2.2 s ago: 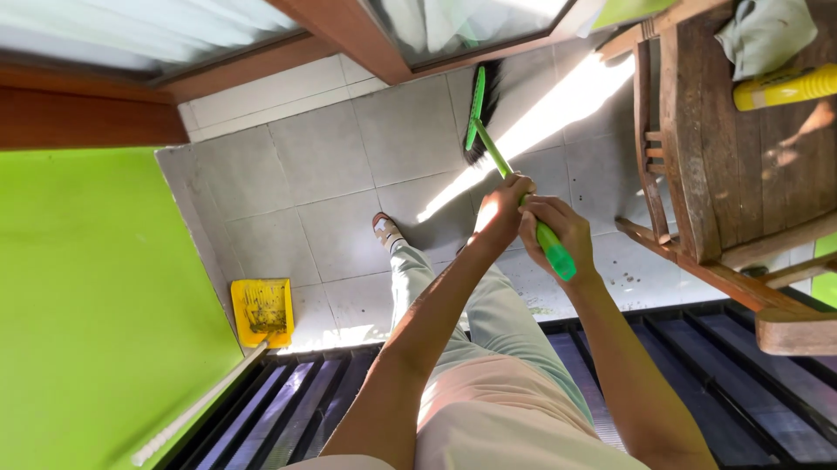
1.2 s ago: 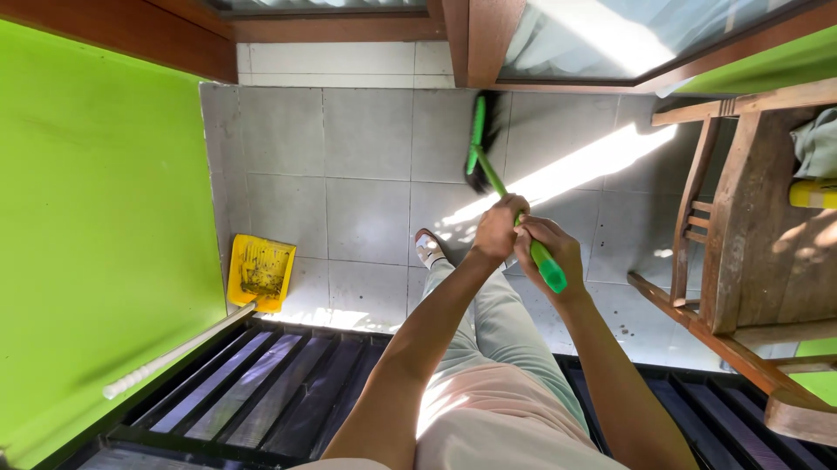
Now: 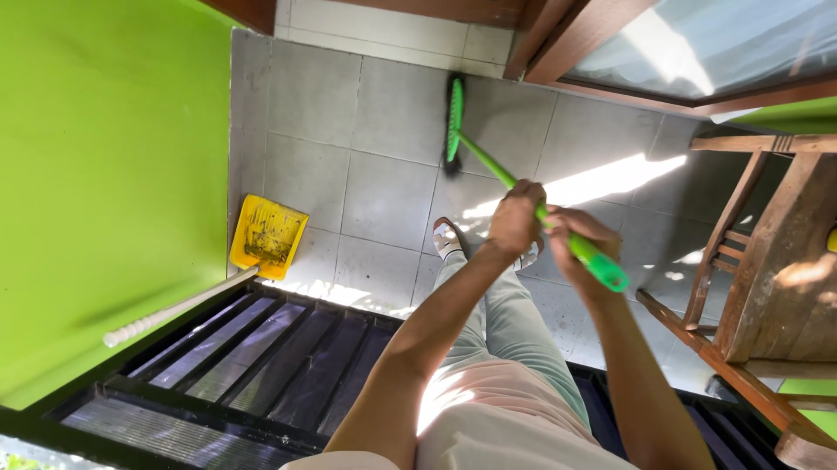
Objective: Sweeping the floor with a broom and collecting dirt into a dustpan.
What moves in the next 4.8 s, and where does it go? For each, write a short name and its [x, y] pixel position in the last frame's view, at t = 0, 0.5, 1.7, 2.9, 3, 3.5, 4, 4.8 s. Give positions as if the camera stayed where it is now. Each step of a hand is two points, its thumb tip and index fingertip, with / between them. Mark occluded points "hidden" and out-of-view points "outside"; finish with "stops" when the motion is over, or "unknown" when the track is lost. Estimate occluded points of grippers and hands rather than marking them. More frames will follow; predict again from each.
green broom with black bristles: [505, 178] [488, 190] [487, 208] [535, 230] [538, 233] [497, 235] [542, 207] [589, 158]
left hand: [533, 211]/[541, 202] [515, 217]/[517, 213] [527, 227]/[539, 221] [586, 244]/[592, 243] [589, 247]/[593, 245] [542, 244]/[547, 234] [589, 219]/[594, 207] [648, 182]/[658, 157]
right hand: [555, 226]/[549, 218] [519, 237]/[512, 234] [551, 247]/[546, 246] [577, 279]/[574, 278] [578, 277]/[574, 281] [566, 282]/[556, 277] [590, 248]/[579, 249] [653, 196]/[649, 200]

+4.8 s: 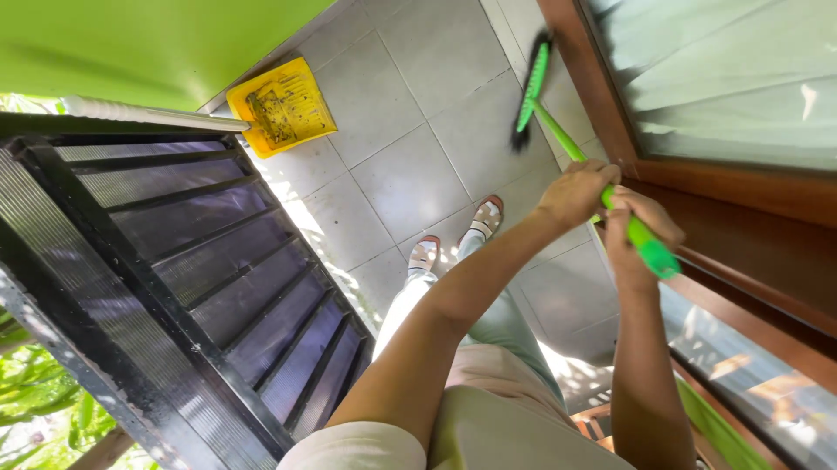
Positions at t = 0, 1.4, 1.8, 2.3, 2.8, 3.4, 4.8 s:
green broom with black bristles: [575, 153] [481, 151] [560, 143] [441, 155] [502, 134] [409, 161] [501, 94]
left hand: [599, 201]/[618, 184] [514, 173]/[525, 161] [613, 169]/[622, 167] [482, 169]/[486, 161] [549, 152]/[555, 143] [457, 170]/[459, 160] [551, 104]/[554, 98]
right hand: [619, 200]/[613, 201] [526, 198]/[528, 182] [633, 181]/[621, 171] [492, 201]/[482, 183] [549, 164]/[541, 151] [467, 194]/[452, 184] [547, 122]/[541, 108]

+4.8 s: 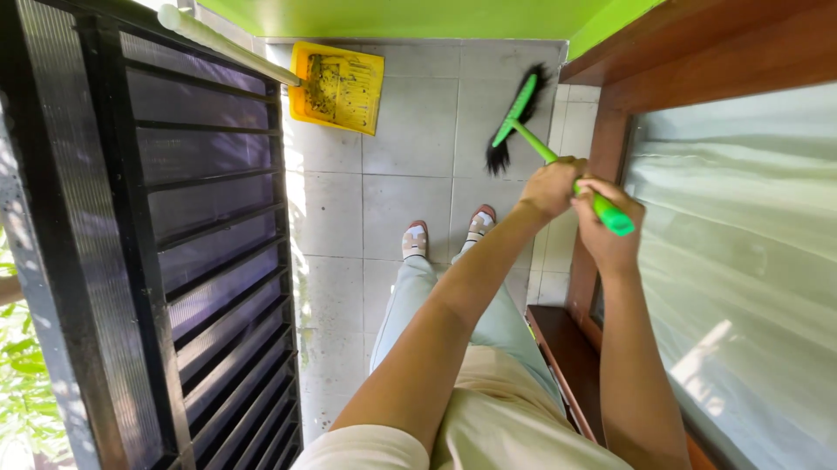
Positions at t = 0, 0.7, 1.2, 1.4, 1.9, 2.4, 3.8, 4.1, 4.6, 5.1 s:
green broom with black bristles: [548, 155] [584, 144] [479, 165] [496, 167] [438, 177] [502, 167] [442, 174] [497, 166] [478, 159] [492, 156]
left hand: [574, 187]/[579, 184] [619, 172]/[628, 164] [519, 184]/[519, 167] [536, 178]/[541, 167] [469, 182]/[474, 172] [535, 175]/[541, 158] [476, 183]/[481, 172] [546, 175]/[551, 160] [514, 170]/[520, 156] [537, 162]/[541, 148]
right hand: [583, 196]/[584, 182] [628, 180]/[627, 165] [532, 196]/[526, 191] [567, 192]/[558, 191] [489, 196]/[481, 195] [558, 188]/[548, 178] [499, 197]/[491, 196] [593, 179]/[581, 179] [527, 179]/[521, 177] [575, 172]/[562, 165]

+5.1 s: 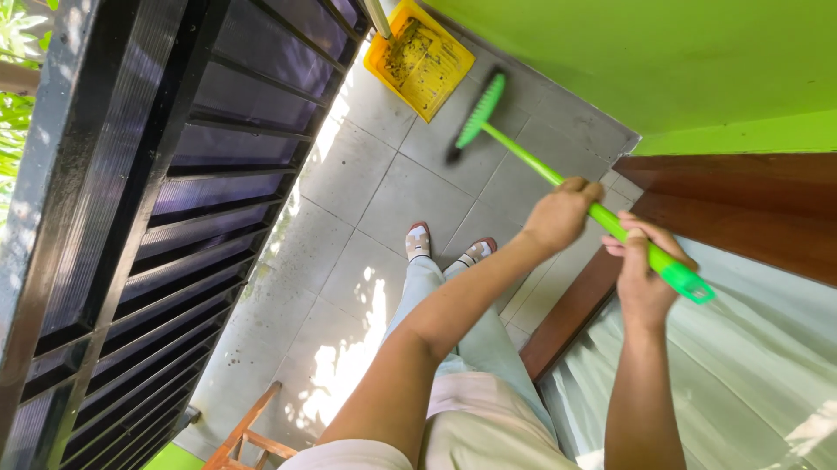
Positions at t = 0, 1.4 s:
left hand: [583, 208]/[594, 198] [567, 225]/[576, 213]
right hand: [634, 234]/[625, 222] [578, 237]/[578, 228]

